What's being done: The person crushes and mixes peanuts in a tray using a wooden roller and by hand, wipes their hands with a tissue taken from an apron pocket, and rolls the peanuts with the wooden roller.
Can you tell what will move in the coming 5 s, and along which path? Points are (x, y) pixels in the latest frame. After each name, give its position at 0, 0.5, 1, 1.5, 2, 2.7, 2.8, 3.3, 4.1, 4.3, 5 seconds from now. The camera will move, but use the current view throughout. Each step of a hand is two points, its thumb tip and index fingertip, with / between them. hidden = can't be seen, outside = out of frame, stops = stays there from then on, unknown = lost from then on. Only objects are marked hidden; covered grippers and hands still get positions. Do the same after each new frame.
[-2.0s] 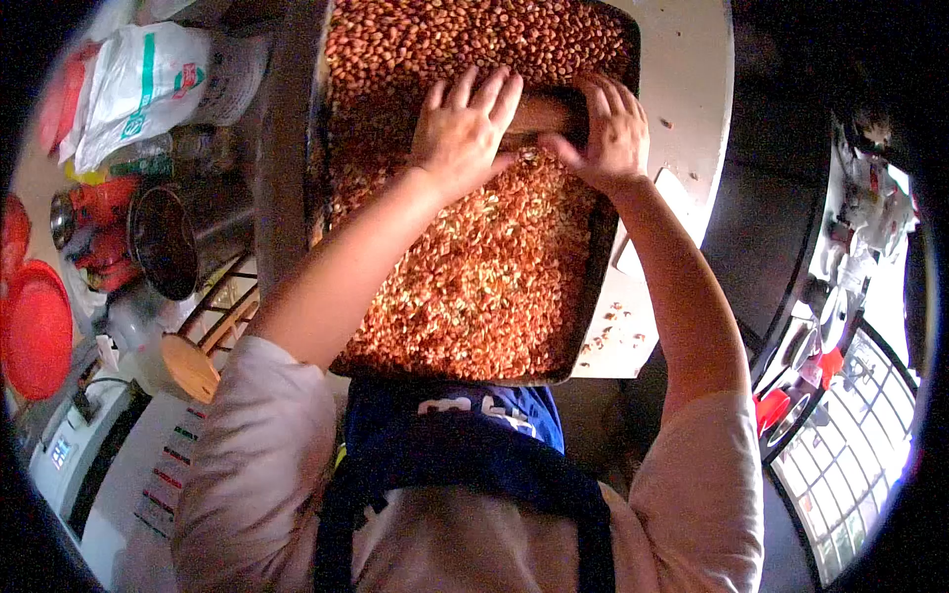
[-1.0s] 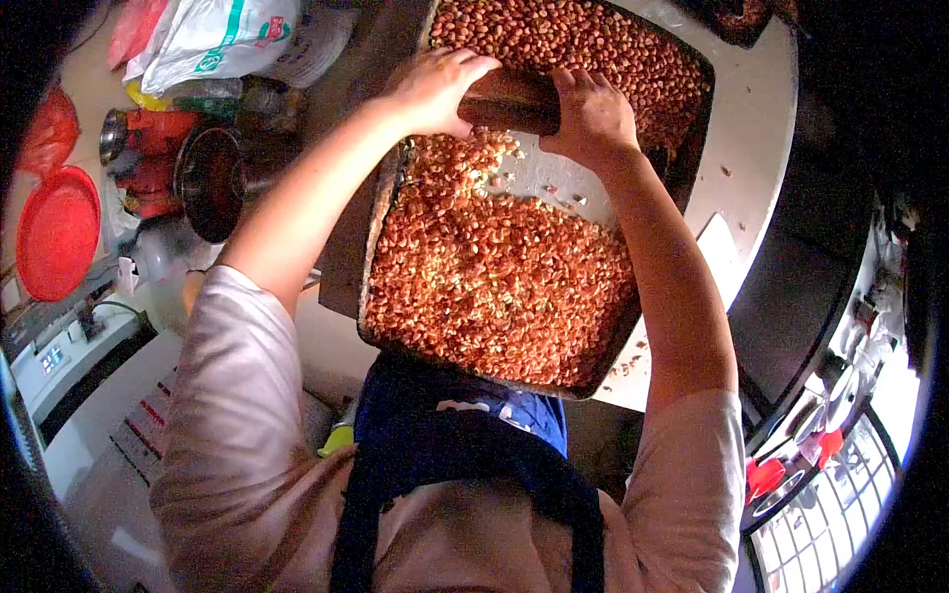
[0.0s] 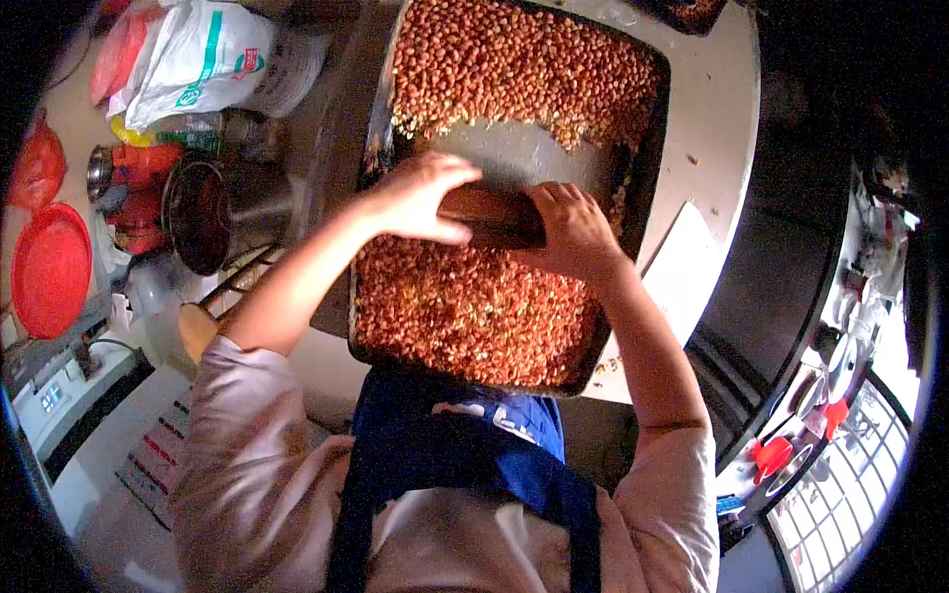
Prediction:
dark wooden roller: (489, 215) (498, 194) (498, 194) (488, 212) (476, 150) (465, 187) (467, 196) (449, 127) (452, 114) (450, 141) (558, 114)
left hand: (458, 237)/(479, 172) (487, 87)/(472, 34) (461, 79)/(420, 34) (484, 155)/(455, 91) (480, 98)/(441, 51) (477, 219)/(463, 139) (457, 231)/(463, 161) (449, 95)/(416, 37) (451, 108)/(428, 46) (446, 168)/(433, 102) (555, 83)/(520, 20)
right hand: (520, 249)/(536, 184) (546, 91)/(589, 53) (599, 71)/(633, 59) (530, 159)/(564, 109) (517, 87)/(563, 50) (488, 214)/(524, 155) (500, 226)/(520, 165) (477, 82)/(520, 33) (474, 98)/(522, 56) (476, 168)/(506, 105) (574, 81)/(605, 47)

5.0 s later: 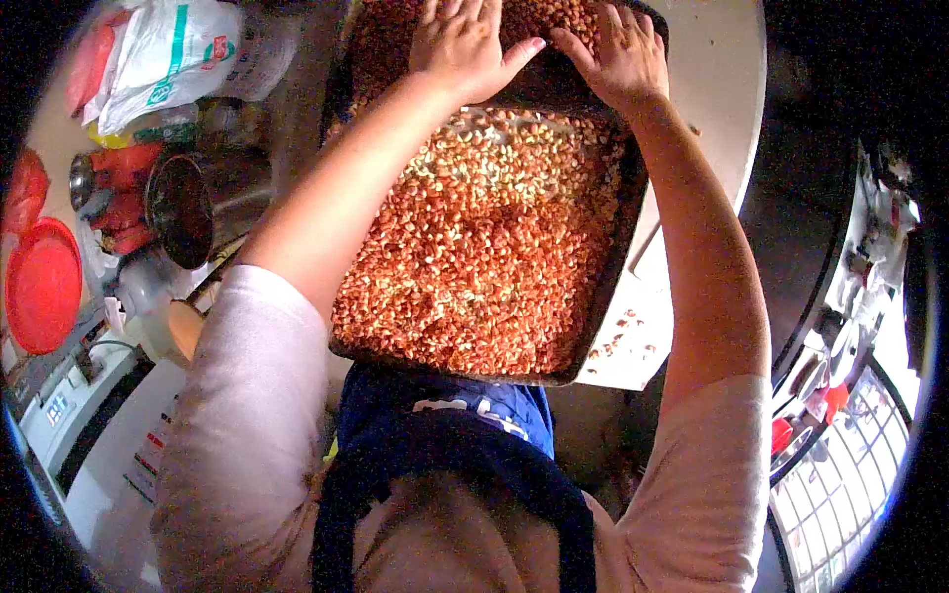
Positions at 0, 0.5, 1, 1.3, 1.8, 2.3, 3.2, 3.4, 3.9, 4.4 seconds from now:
dark wooden roller: (537, 80) (549, 74) (551, 134) (556, 88) (471, 107) (429, 61) (462, 59) (465, 105) (538, 160) (554, 79)
left hand: (535, 46)/outside (542, 31)/outside (546, 175)/(531, 95) (566, 62)/outside (425, 134)/(432, 69) (419, 22)/outside (449, 11)/outside (457, 126)/(428, 47) (502, 233)/(507, 162) (561, 79)/(525, 6)
right hand: (558, 43)/(593, 5) (568, 36)/outside (574, 150)/(611, 108) (594, 73)/(595, 34) (505, 142)/(513, 70) (437, 12)/outside (478, 15)/outside (476, 119)/(515, 56) (571, 216)/(603, 173) (579, 60)/(612, 25)

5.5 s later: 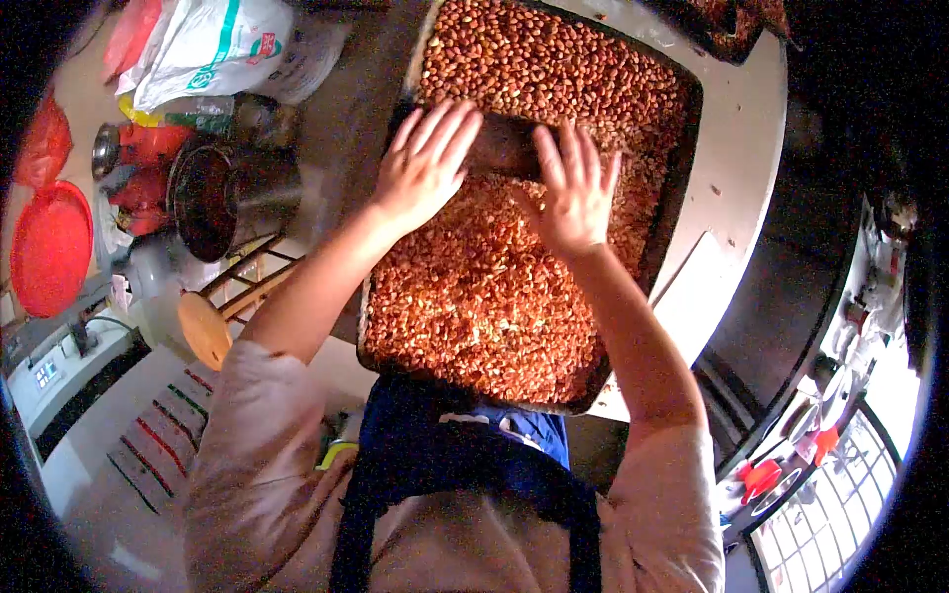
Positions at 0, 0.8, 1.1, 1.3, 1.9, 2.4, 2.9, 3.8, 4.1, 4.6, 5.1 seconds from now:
dark wooden roller: (497, 145) (499, 102) (515, 137) (529, 130) (593, 96) (602, 107) (545, 137) (507, 73) (526, 122) (542, 128) (512, 63)
left hand: (464, 171)/(476, 111) (492, 76)/(455, 20) (518, 169)/(501, 82) (496, 155)/(507, 90) (595, 80)/(559, 5) (618, 87)/(573, 20) (509, 161)/(527, 100) (488, 9)/outside (529, 120)/(501, 38) (507, 158)/(519, 88) (497, 4)/outside
right hand: (521, 185)/(540, 127) (523, 70)/(569, 38) (540, 148)/(585, 101) (556, 171)/(582, 103) (618, 62)/(659, 43) (623, 96)/(651, 61) (581, 174)/(595, 108) (538, 17)/outside (548, 107)/(595, 83) (570, 160)/(588, 106) (554, 5)/outside

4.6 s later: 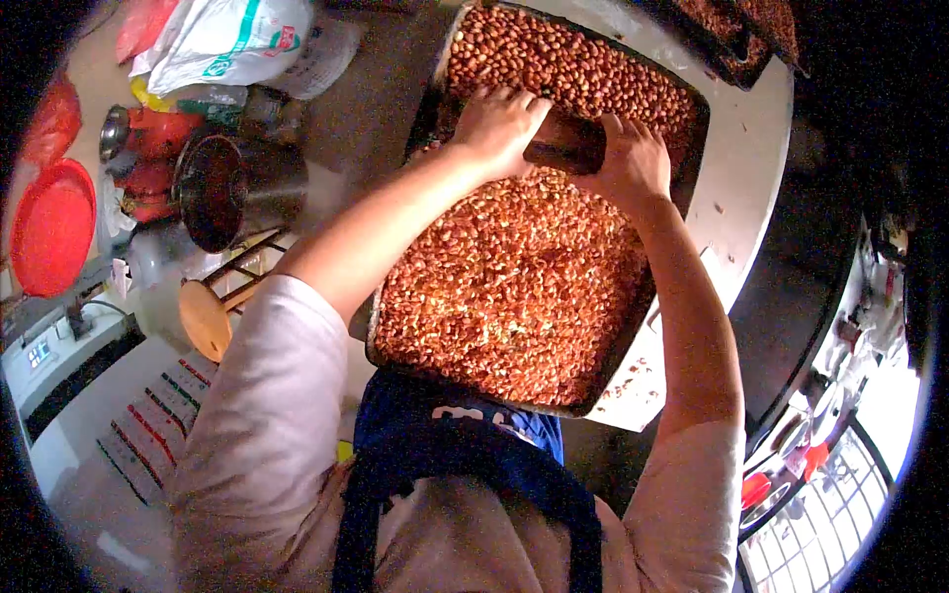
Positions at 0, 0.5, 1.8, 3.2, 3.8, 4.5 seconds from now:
dark wooden roller: (560, 141) (537, 77) (602, 167) (520, 133) (520, 151) (507, 188)
left hand: (526, 167)/(541, 101) (527, 20)/outside (591, 208)/(592, 132) (479, 156)/(499, 97) (488, 202)/(480, 135) (496, 231)/(470, 162)
right hand: (584, 173)/(604, 123) (581, 25)/outside (620, 189)/(654, 152) (546, 165)/(570, 112) (524, 190)/(558, 143) (534, 225)/(539, 174)

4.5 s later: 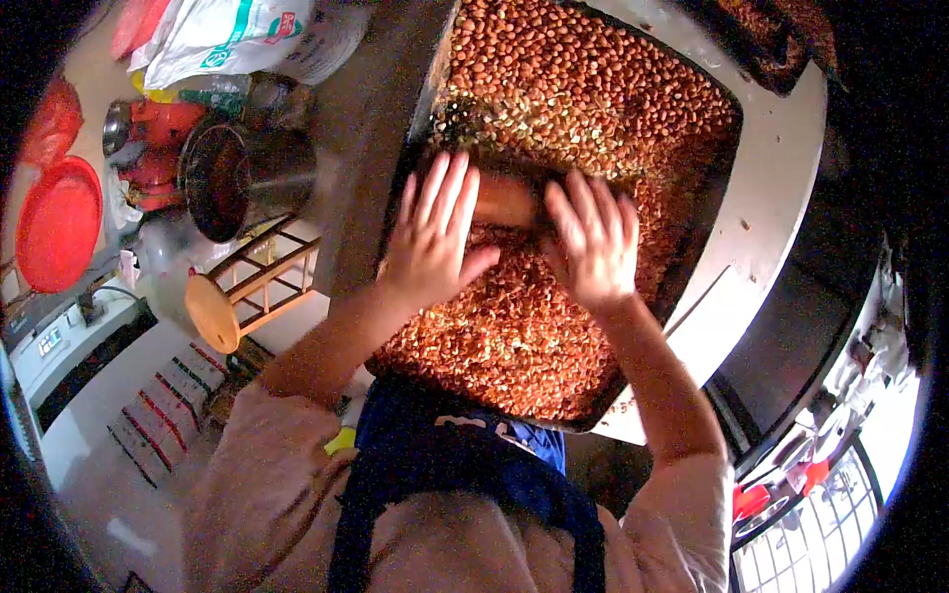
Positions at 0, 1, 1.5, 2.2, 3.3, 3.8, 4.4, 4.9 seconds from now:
dark wooden roller: (513, 200) (512, 177) (598, 173) (640, 139) (384, 241) (393, 239) stops
left hand: (499, 250)/(471, 171) (503, 210)/(487, 130) (569, 211)/(577, 137) (651, 131)/(627, 40) (380, 279)/(380, 235) (388, 282)/(385, 240) (384, 281)/(380, 220) (382, 278)/(389, 234)
right hand: (543, 240)/(550, 184) (526, 199)/(575, 130) (610, 194)/(652, 151) (658, 117)/(708, 92) (617, 234)/(621, 185) (493, 175)/(468, 120) (502, 370)/(466, 338) (536, 305)/(509, 267)

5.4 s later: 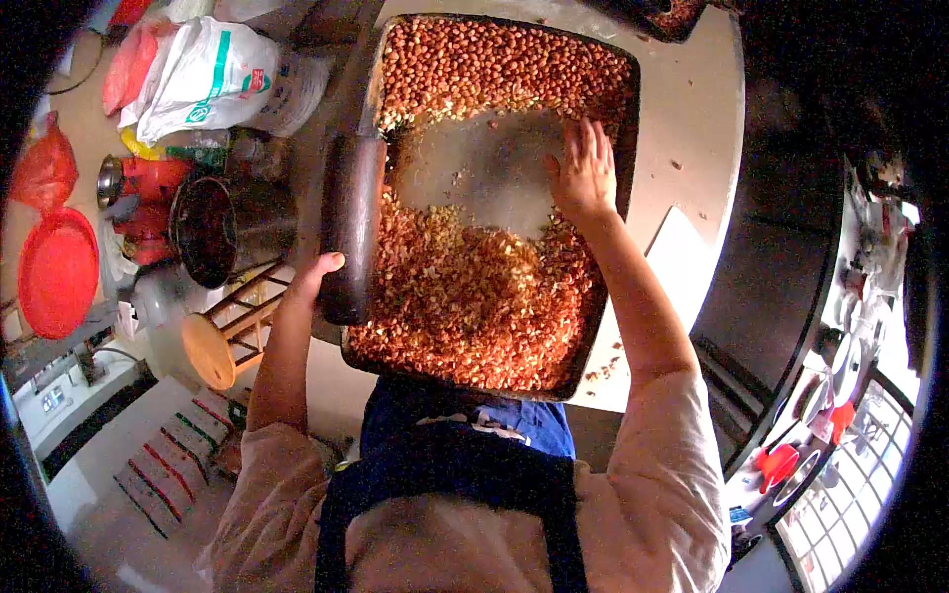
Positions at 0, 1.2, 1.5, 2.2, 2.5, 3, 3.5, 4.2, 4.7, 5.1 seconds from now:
dark wooden roller: (351, 228) (467, 204) (464, 212) (464, 212) (464, 212) (468, 213) (468, 191) (465, 156) (465, 184) (442, 133)
left hand: (340, 258)/(354, 248) (452, 240)/(467, 173) (450, 94)/(436, 46) (439, 108)/(420, 63) (447, 66)/(420, 42) (527, 194)/(527, 124) (460, 209)/(439, 149) (455, 117)/(415, 69) (433, 218)/(443, 148) (433, 95)/(400, 45)
right hand: (548, 156)/(573, 123) (562, 263)/(570, 237) (567, 83)/(596, 56) (574, 96)/(603, 78) (571, 60)/(592, 57) (555, 85)/(583, 67) (486, 189)/(516, 148) (478, 123)/(527, 97) (489, 221)/(501, 157) (454, 96)/(500, 49)

